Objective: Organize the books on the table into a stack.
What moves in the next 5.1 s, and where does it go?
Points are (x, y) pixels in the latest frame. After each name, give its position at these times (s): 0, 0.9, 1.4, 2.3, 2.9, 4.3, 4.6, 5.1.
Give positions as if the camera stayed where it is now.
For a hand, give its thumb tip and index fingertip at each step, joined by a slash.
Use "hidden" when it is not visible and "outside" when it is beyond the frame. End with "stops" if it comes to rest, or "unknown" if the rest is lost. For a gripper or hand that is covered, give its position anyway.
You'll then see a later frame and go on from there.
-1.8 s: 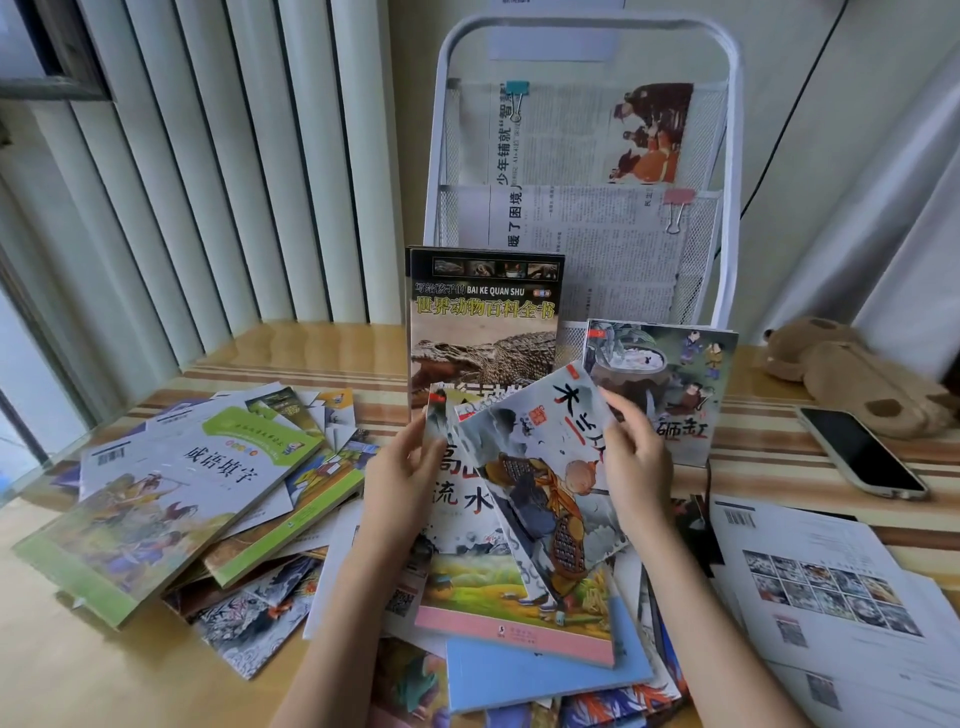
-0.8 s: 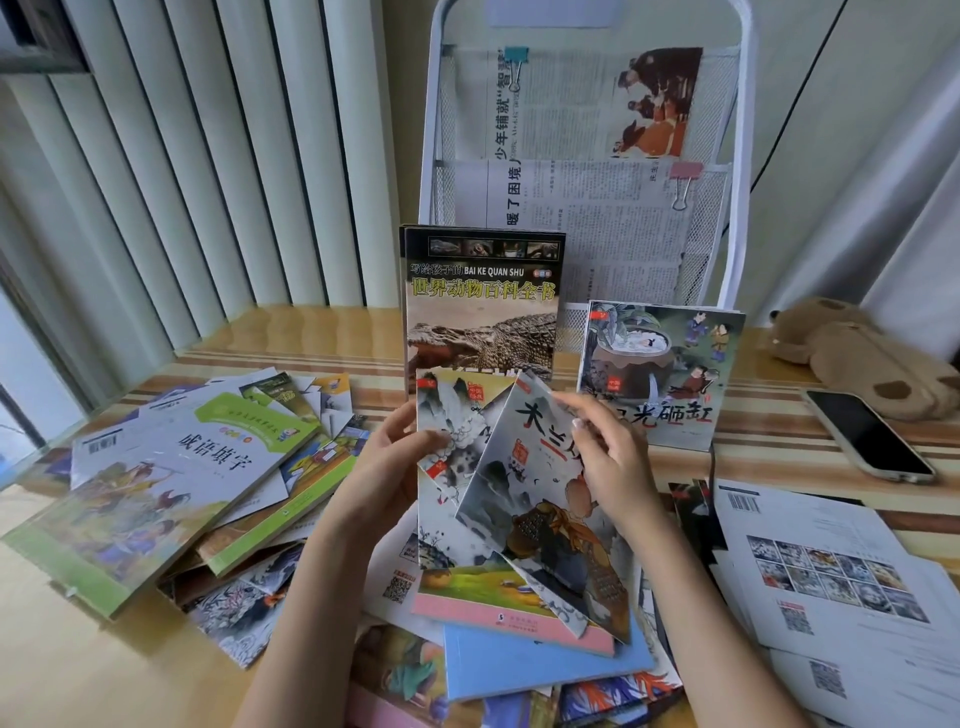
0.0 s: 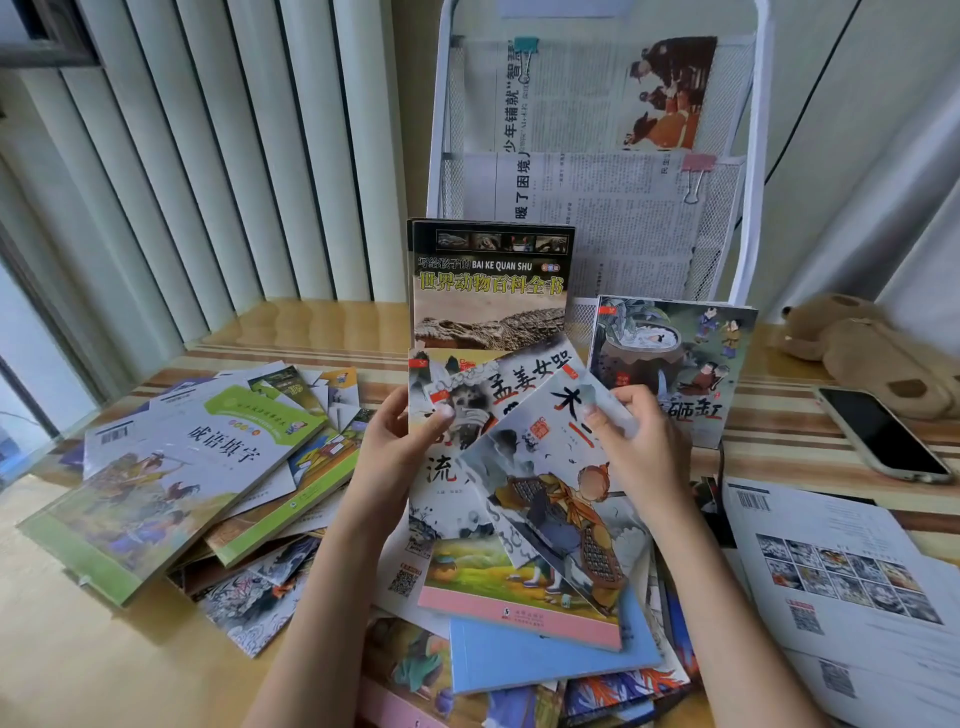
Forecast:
Mulan picture booklet bunch: (540, 477) (540, 513) (506, 466) (681, 368) stops
White Snake picture booklet bunch: hidden hidden hidden (505, 471) (505, 471) (522, 471) (541, 457) (552, 429)
left hand: (462, 411)/(449, 390) (440, 395)/(465, 414) (469, 424)/(459, 383) (591, 399)/(595, 344) (590, 410)/(581, 329) (452, 429)/(429, 419) (440, 407)/(439, 398) (468, 421)/(478, 371)
right hand: (586, 401)/(609, 407) (534, 413)/(535, 406) (514, 365)/(565, 317) (715, 398)/(739, 391) (741, 405)/(723, 418) (582, 445)/(599, 410) (611, 432)/(619, 403) (619, 433)/(649, 425)

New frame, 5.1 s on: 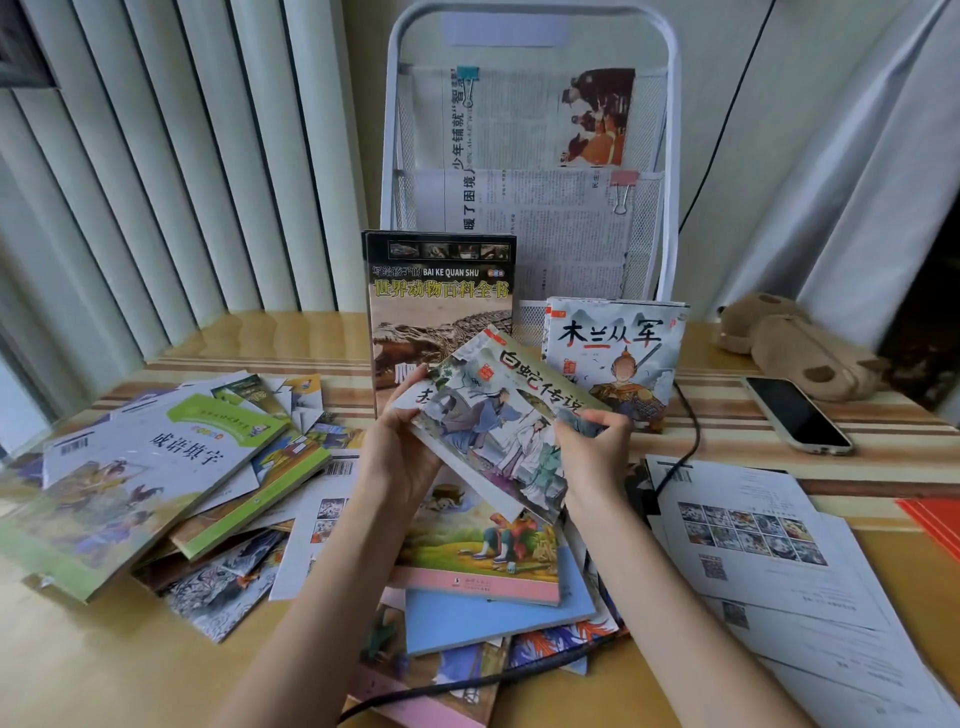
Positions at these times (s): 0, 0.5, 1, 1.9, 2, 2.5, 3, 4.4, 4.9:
White Snake picture booklet bunch: (502, 420) (561, 360) (613, 369) stops
pink idiom story book: (480, 537) (480, 537) (480, 537) (480, 537) (480, 537) (482, 496) (508, 498) (409, 501) (467, 549)
green idiom crossword book: (138, 483) (138, 483) (138, 483) (138, 483) (138, 483) (138, 483) (138, 483) (213, 509) (443, 481)
left hand: (422, 415)/(431, 369) (482, 385)/(494, 363) (539, 400)/(550, 367) (525, 370)/(527, 358) (497, 372)/(495, 361) (455, 445)/(432, 410) (482, 457)/(459, 402) (286, 403)/(294, 391) (404, 391)/(377, 398)
right hand: (562, 421)/(589, 412) (604, 356)/(642, 322) (651, 403)/(681, 364) (610, 392)/(609, 382) (572, 407)/(572, 408) (521, 451)/(532, 422) (552, 447)/(561, 411) (466, 433)/(482, 410) (469, 425)/(467, 432)

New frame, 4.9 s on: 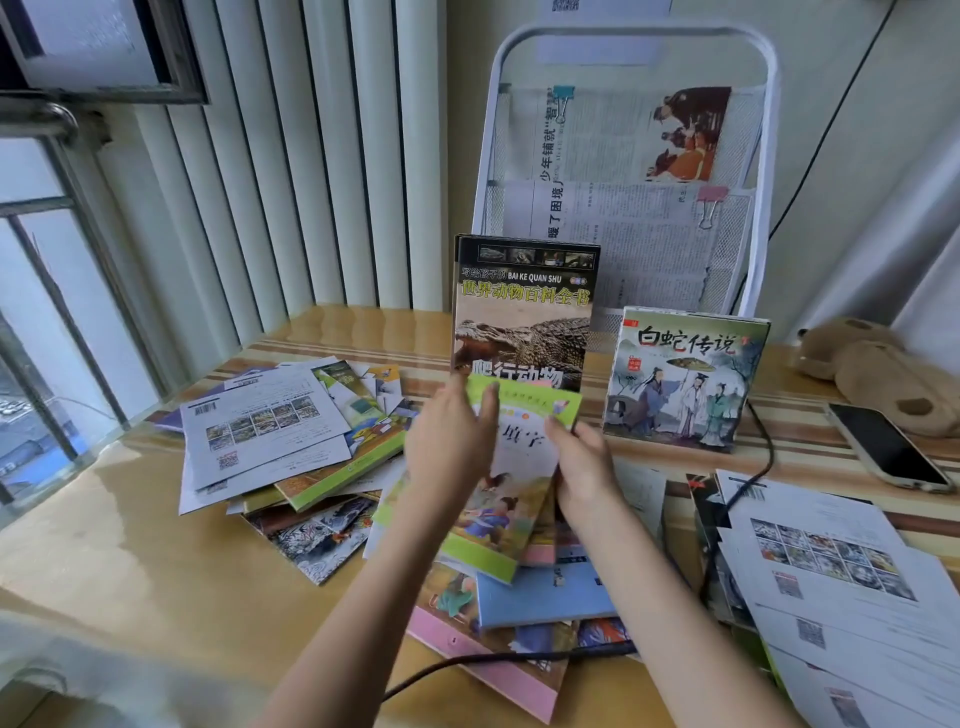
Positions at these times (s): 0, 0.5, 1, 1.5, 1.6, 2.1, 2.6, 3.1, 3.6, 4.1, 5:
pink idiom story book: (540, 533) (477, 556) (475, 563) (456, 565) (459, 565) (489, 558) (450, 319) hidden hidden hidden hidden
green idiom crossword book: (502, 477) (482, 471) (488, 476) (488, 487) (487, 487) (484, 535) (501, 508) hidden hidden hidden hidden
blue idiom story book: (547, 590) (571, 542) (568, 546) (637, 387) (617, 371) (486, 456) (529, 386) (528, 396) (480, 397) (388, 399) (369, 349)
left hand: (491, 381)/(462, 387) (454, 439)/(453, 445) (458, 441)/(457, 445) (465, 448)/(450, 460) (465, 449)/(452, 460) (437, 398)/(479, 450) (496, 398)/(487, 357) (482, 384)/(489, 385) (406, 371)/(397, 358) (340, 407)/(349, 416) (356, 357)/(366, 364)
right hand: (543, 421)/(540, 427) (578, 435)/(599, 428) (562, 445)/(582, 457) (685, 316)/(683, 316) (663, 306)/(664, 302) (561, 477)/(517, 472) (551, 383)/(573, 344) (540, 423)/(549, 410) (504, 389)/(512, 387) (406, 374)/(414, 381) (377, 353)/(414, 342)

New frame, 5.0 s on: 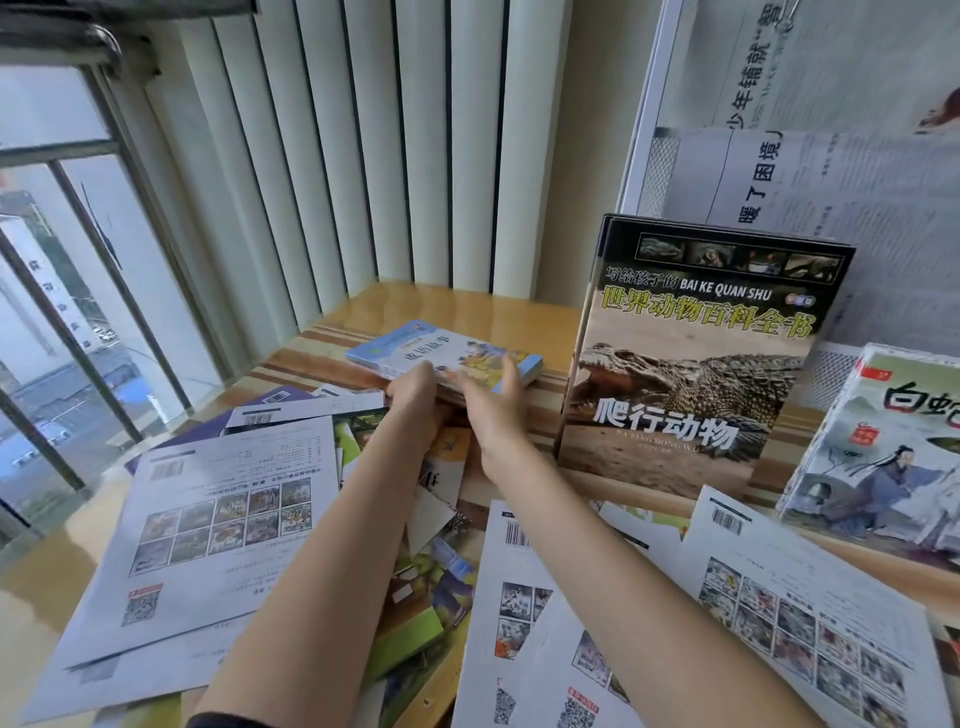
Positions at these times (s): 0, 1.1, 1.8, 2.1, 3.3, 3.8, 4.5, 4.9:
blue idiom story book: (446, 357) (469, 401) stops
Huang Xiang picture booklet bunch: (210, 533) (238, 570) (208, 671) (540, 567) (797, 718) (889, 613) (590, 543) (607, 581)
Mr. Dongguo picture booklet bunch: (720, 630) (720, 630) (720, 630) (720, 630) (720, 630) (720, 630) (720, 630) (588, 693)
left hand: (429, 367)/(441, 375) (245, 500)/(171, 476) (196, 554)/(189, 573) (303, 463)/(390, 482) (596, 540)/(613, 514) (640, 524)/(656, 489) (493, 484)/(489, 491) (511, 506)/(498, 513)
right hand: (459, 369)/(505, 352) (328, 543)/(341, 490) (421, 552)/(362, 492) (587, 467)/(591, 486) (806, 624)/(804, 616) (911, 548)/(897, 491) outside/(788, 666) (781, 723)/(726, 662)

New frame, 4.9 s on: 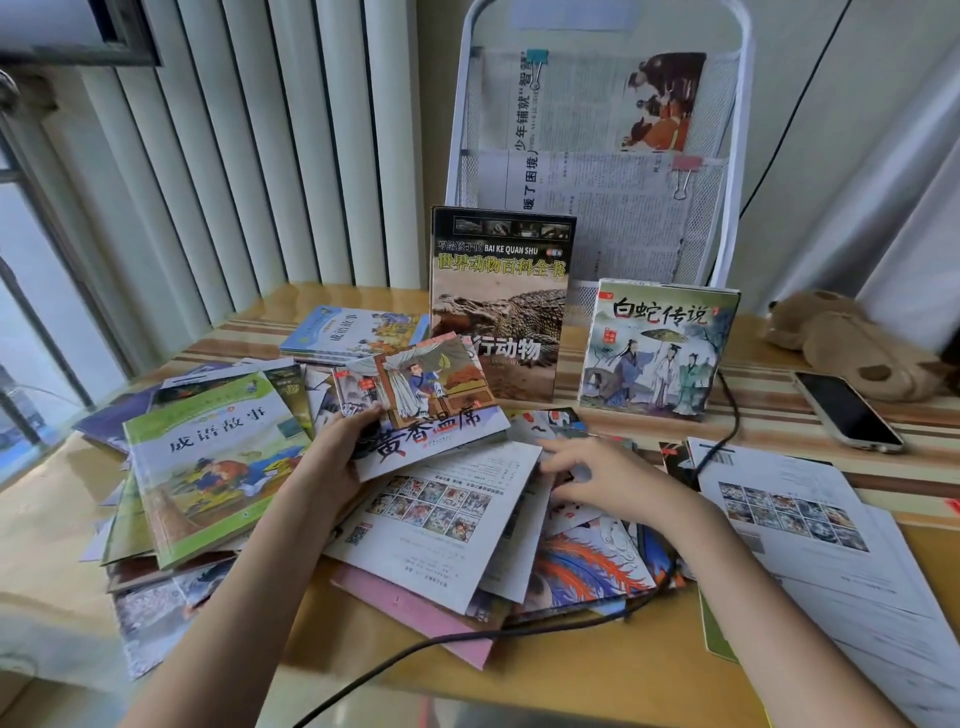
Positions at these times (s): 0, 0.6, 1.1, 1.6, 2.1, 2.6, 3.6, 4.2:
Huang Xiang picture booklet bunch: (425, 405) (427, 409) (424, 405) (424, 407) (377, 391) (427, 354) (490, 263) (599, 260)
Mr. Dongguo picture booklet bunch: (446, 513) (445, 523) (442, 511) (438, 511) (514, 372) (539, 392) (543, 350) (657, 331)
left hand: (385, 403)/(380, 413) (392, 408)/(383, 418) (388, 405)/(377, 413) (390, 408)/(380, 419) (381, 400)/(380, 398) (442, 368)/(465, 382) (527, 339)/(472, 307) (595, 345)/(583, 310)
right hand: (547, 490)/(520, 467) (511, 425)/(525, 409) (515, 393)/(506, 410) (553, 479)/(474, 429) (543, 381)/(547, 371) (563, 391)/(578, 369) (567, 320)/(589, 307) (672, 321)/(703, 304)

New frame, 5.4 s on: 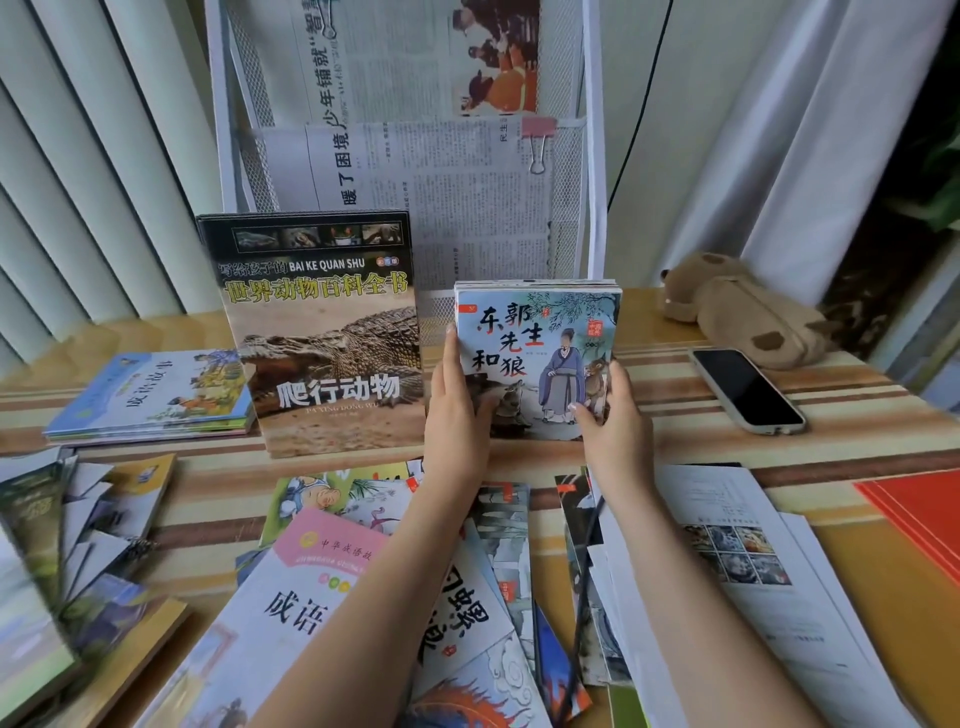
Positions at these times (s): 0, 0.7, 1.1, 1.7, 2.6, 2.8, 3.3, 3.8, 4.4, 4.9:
pink idiom crossword book: (278, 630) (278, 630) (312, 688) (305, 690) outside outside outside (58, 361) (175, 374) (176, 374)
green idiom story book: (27, 630) (27, 630) (27, 630) (27, 630) outside outside outside hidden hidden (204, 415)
left hand: (494, 391)/(446, 327) (380, 511)/(371, 461) (353, 607)/(308, 501) (330, 555)/(284, 483) outside outside outside (47, 373)/(67, 383) (76, 374)/(50, 389) (93, 398)/(31, 402)
right hand: (580, 403)/(615, 357) (457, 512)/(480, 475) (384, 571)/(382, 530) (401, 556)/(365, 536) (8, 596)/(31, 544) (2, 601)/outside (17, 577)/outside (59, 433)/(47, 397) (202, 409)/(192, 389) (201, 414)/(219, 381)

